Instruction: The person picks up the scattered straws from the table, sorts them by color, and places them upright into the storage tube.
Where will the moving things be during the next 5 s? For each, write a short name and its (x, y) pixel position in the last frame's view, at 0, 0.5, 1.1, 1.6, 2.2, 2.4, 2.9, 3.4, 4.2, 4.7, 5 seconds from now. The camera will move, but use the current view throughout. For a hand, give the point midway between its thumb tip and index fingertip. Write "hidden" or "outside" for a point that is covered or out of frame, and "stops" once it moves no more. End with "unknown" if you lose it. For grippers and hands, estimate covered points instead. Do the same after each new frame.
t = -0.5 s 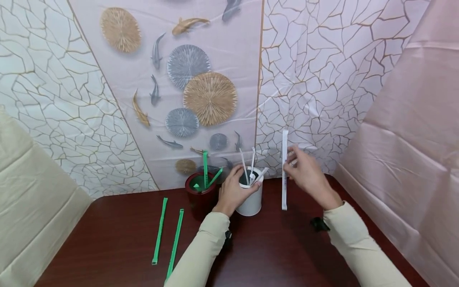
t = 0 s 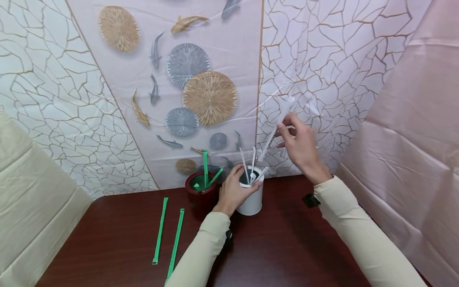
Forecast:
white wrapped straw: (275, 131) (260, 159) (256, 167) stops
left hand: (258, 173) (258, 172) (258, 172) (257, 172) (241, 188) (216, 191) (200, 182) (202, 183) (185, 182) (184, 235) (181, 239)
right hand: (281, 125) (268, 153) (275, 156) (263, 175) (260, 175) (260, 175) (263, 176) (238, 180) (207, 179) stops

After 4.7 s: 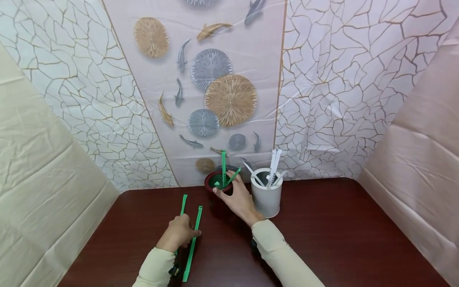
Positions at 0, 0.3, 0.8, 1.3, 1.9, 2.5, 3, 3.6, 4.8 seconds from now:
green wrapped straw: (194, 242) (194, 241) (191, 210) (194, 150) (210, 177) stops
green wrapped straw: (183, 210) (183, 210) (183, 210) (183, 210) (183, 210) (183, 210) (183, 223) (182, 223) (203, 167)
left hand: (202, 231) (199, 235) (196, 204) (200, 151) (212, 173) (185, 182) (187, 212) (189, 215) (205, 171)

